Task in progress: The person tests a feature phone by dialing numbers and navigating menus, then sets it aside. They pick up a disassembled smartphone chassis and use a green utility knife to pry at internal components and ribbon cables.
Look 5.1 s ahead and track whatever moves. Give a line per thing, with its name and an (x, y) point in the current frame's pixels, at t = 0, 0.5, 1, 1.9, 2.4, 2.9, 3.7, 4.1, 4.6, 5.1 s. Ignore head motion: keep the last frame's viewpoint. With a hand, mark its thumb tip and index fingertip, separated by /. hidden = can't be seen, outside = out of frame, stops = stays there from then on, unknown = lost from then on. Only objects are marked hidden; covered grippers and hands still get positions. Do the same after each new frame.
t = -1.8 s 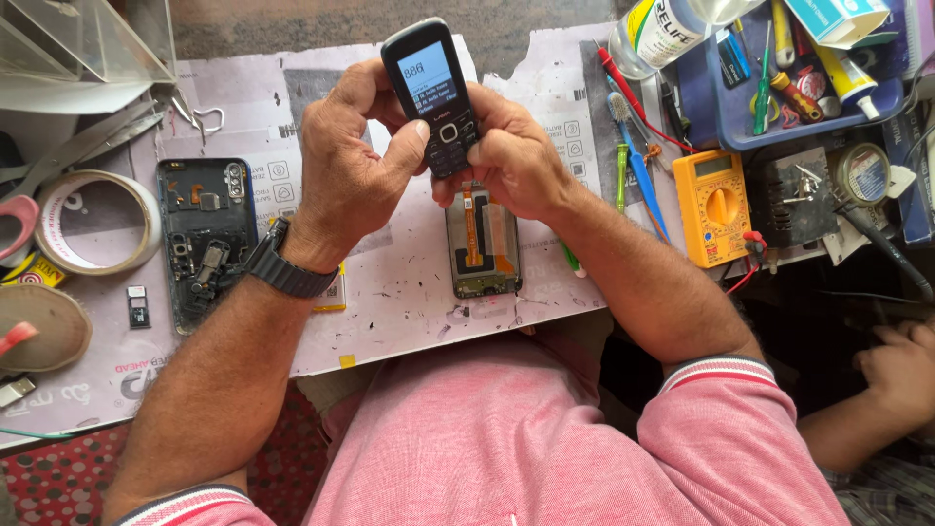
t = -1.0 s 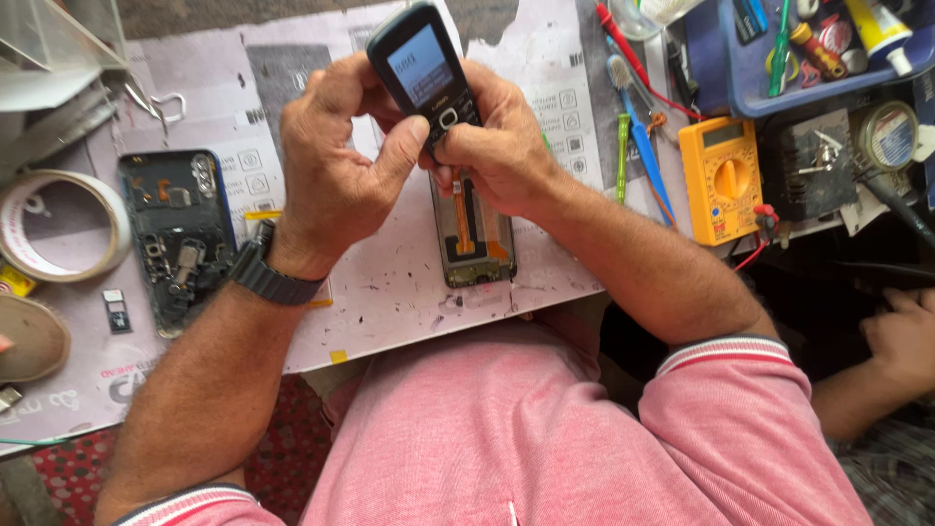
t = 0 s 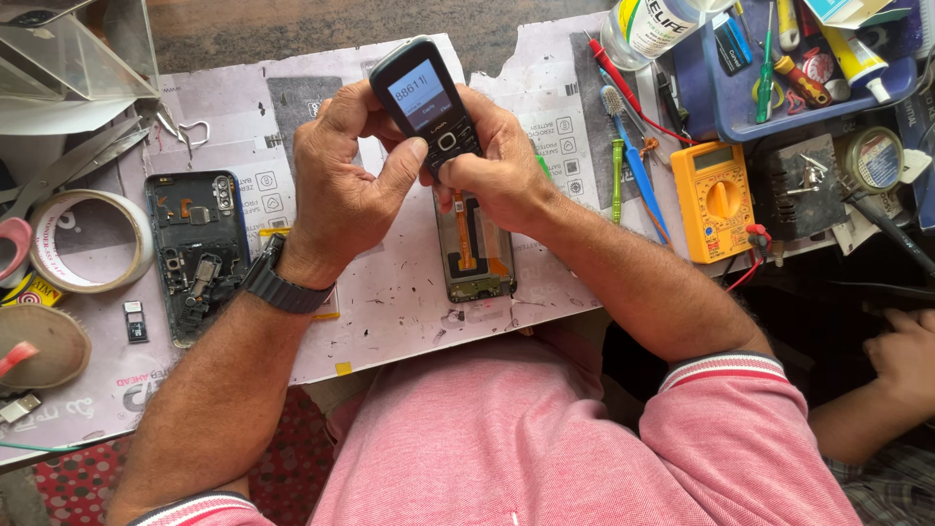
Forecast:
left hand: (417, 144)/(407, 88) (402, 132)/(395, 101) (399, 136)/(395, 97) (398, 141)/(397, 94) (398, 134)/(395, 96) (400, 134)/(394, 92) (409, 138)/(398, 98) (429, 148)/(411, 101) (410, 142)/(400, 96) (409, 142)/(400, 97)
right hand: (455, 173)/(416, 114) (472, 181)/(410, 106) (472, 174)/(410, 119) (476, 184)/(406, 124) (465, 188)/(408, 117) (461, 178)/(407, 116) (461, 170)/(414, 114) (452, 164)/(422, 118) (478, 167)/(414, 116) (478, 166)/(415, 119)

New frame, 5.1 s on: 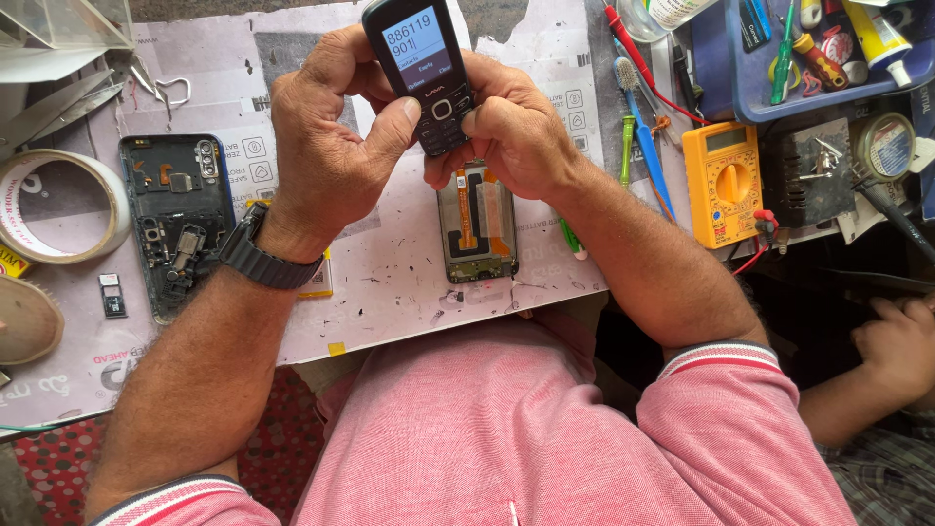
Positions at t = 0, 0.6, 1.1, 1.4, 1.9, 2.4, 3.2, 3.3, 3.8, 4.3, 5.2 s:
left hand: (408, 102)/(398, 49) (430, 108)/(411, 55) (429, 115)/(414, 49) (424, 112)/(411, 44) (424, 111)/(412, 42) (418, 108)/(407, 37) (407, 108)/(397, 32) (407, 106)/(398, 29) (404, 107)/(394, 33) (402, 109)/(395, 36) (432, 120)/(438, 85)
right hand: (481, 131)/(414, 77) (454, 128)/(424, 78) (454, 128)/(423, 82) (457, 127)/(421, 81) (455, 129)/(421, 76) (462, 129)/(418, 72) (452, 125)/(412, 83) (453, 126)/(411, 81) (448, 125)/(409, 82) (446, 127)/(409, 86) outside

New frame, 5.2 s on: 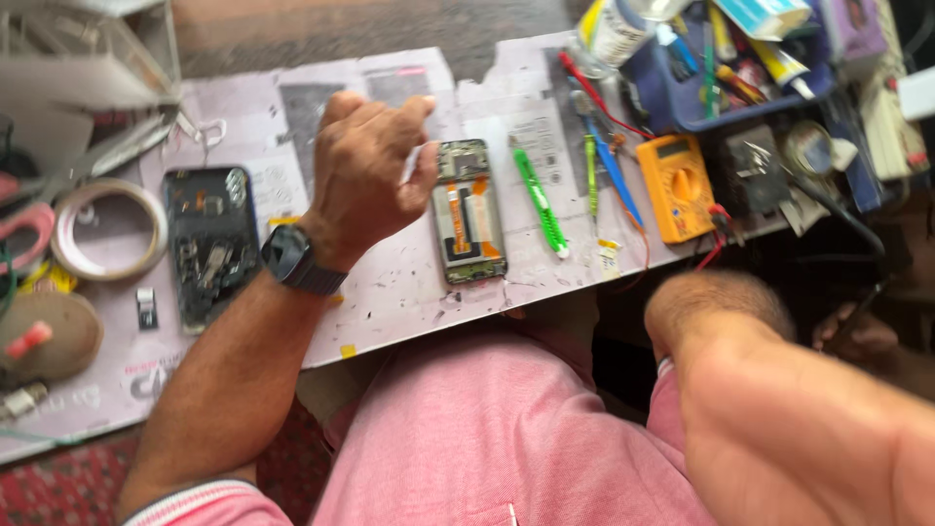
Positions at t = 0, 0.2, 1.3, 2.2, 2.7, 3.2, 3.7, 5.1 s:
left hand: (427, 135)/(430, 104) (426, 148)/(430, 114) (441, 142)/(449, 110) (444, 139)/(452, 105) (441, 136)/(449, 103) stops
right hand: (907, 417)/(890, 322) outside outside outside outside outside outside outside

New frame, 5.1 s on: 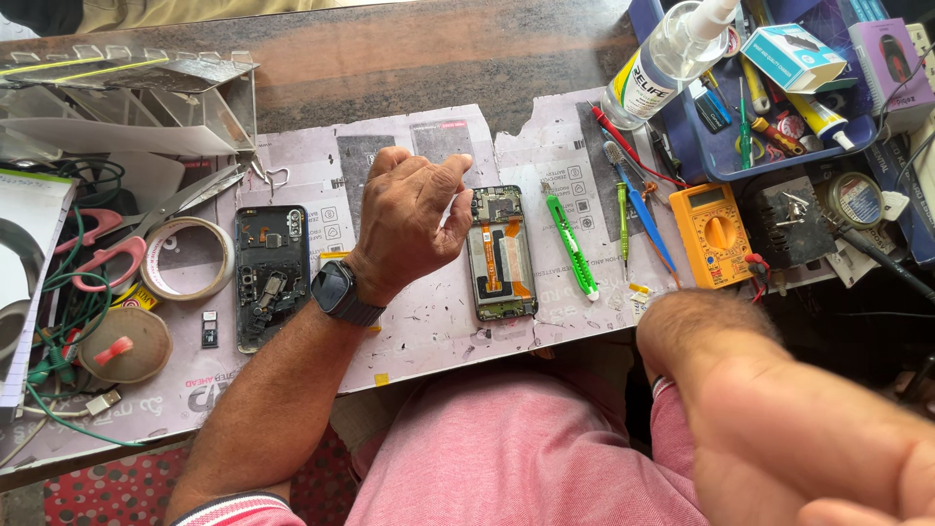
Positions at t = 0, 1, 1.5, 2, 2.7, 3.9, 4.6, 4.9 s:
black feature phone with keypad: hidden (439, 121) (443, 127) (444, 131) (456, 111) (570, 42) (432, 129) (438, 133)
left hand: (464, 189)/(470, 164) (426, 140)/(424, 106) (431, 148)/(430, 116) (432, 151)/(431, 121) (413, 132)/(375, 83) (446, 169)/(439, 141) (413, 138)/(417, 115) (416, 143)/(417, 117)
right hand: outside (458, 149)/(432, 114) (463, 155)/(433, 120) (465, 159)/(433, 129) (478, 110)/(444, 102) (562, 15)/(497, 18) (466, 152)/(423, 114) (467, 155)/(428, 125)

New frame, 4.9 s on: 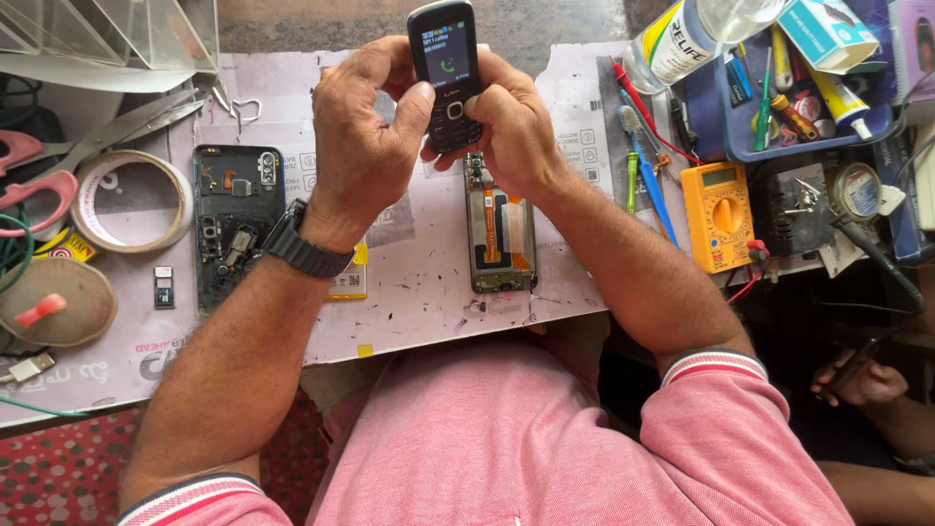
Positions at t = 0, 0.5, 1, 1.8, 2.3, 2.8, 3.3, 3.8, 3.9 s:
right hand: (477, 107)/(433, 63) (479, 115)/(435, 70) (480, 117)/(433, 70) (480, 117)/(435, 71) (481, 121)/(433, 73) (472, 128)/(430, 73) stops

